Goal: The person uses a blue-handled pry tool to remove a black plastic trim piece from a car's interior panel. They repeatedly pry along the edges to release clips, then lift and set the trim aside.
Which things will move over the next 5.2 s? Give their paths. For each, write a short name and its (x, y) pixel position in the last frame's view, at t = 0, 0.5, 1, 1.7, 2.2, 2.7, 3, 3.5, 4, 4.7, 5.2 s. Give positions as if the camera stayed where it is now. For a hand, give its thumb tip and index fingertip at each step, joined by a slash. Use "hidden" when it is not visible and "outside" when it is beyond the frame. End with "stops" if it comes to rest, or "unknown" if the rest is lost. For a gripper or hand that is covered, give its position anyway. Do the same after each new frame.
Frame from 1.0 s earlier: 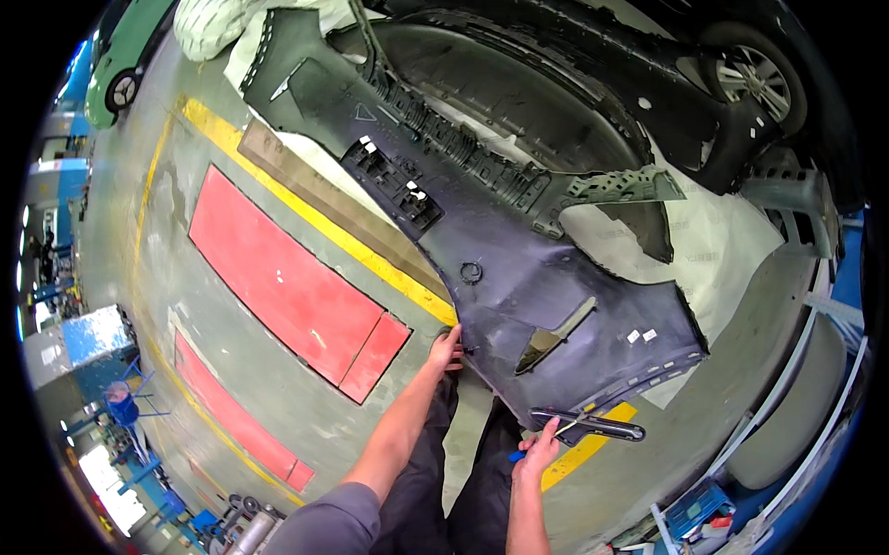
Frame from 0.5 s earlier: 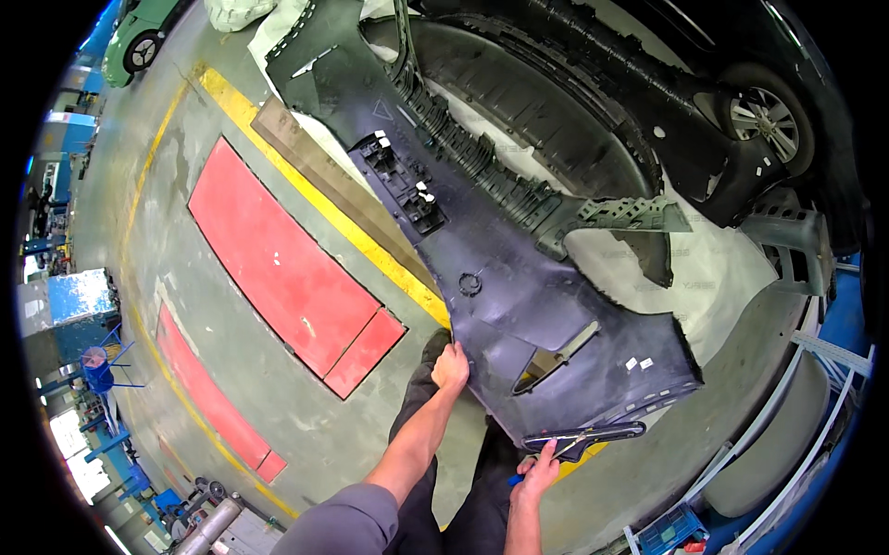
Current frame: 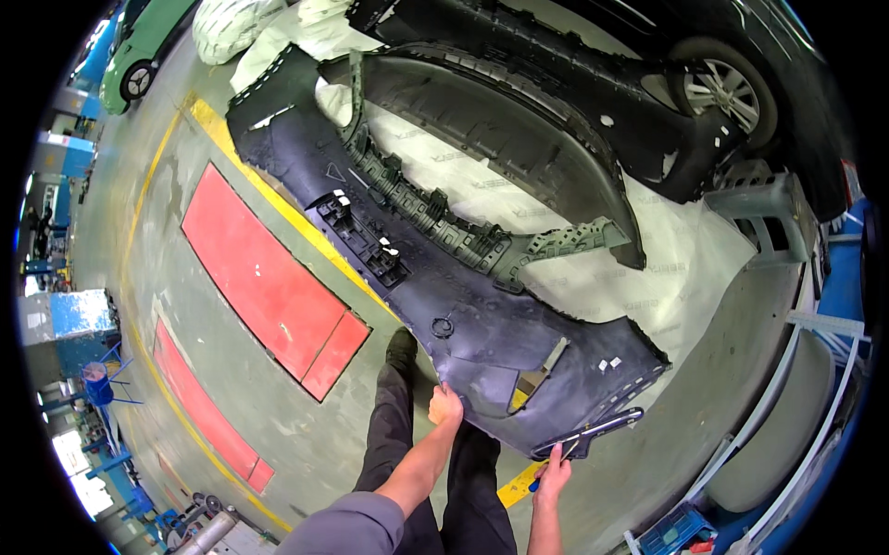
black plastic trim piece: (590, 432) (602, 411) (619, 416) (559, 440) (513, 457) (612, 543) outside (778, 449) (858, 239) (837, 187) (770, 180)
blue-handled pry tool: (547, 472) (568, 443) (571, 447) (523, 456) (474, 496) outside outside (776, 481) (846, 314) (853, 206) (798, 185)
left hand: (445, 382)/(443, 392) (480, 385)/(466, 382) (499, 414)/(500, 404) (410, 406)/(409, 401) (345, 366)/(344, 368) (482, 497)/(479, 484) (529, 494)/(523, 490) (759, 449)/(788, 413) (862, 253)/(854, 269) (839, 191)/(829, 187) (744, 176)/(718, 169)
right hand: (558, 446)/(549, 457) (583, 414)/(573, 425) (591, 422)/(580, 421) (545, 436)/(529, 444) (490, 467)/(474, 476) outside outside (787, 454)/(776, 467) (849, 279)/(843, 285) (850, 191)/(839, 189) (784, 169)/(784, 177)

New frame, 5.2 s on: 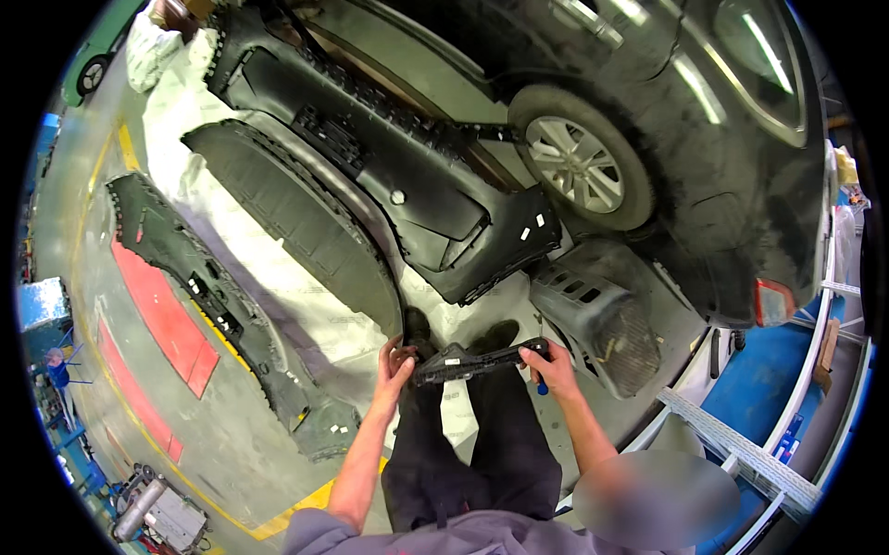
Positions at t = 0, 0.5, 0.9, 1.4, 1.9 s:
black plastic trim piece: (479, 362) (435, 281) (455, 233) (457, 244) (460, 243)
blue-handled pry tool: (540, 377) (499, 331) (495, 309) (495, 309) hidden
left hand: (411, 361)/(398, 336) (414, 284)/(408, 282) (439, 237)/(439, 243) (442, 249)/(439, 256) (447, 249)/(441, 259)
right hand: (522, 350)/(525, 356) (490, 321)/(487, 320) (516, 263)/(518, 253) (497, 258)/(500, 251) (497, 284)/(499, 277)

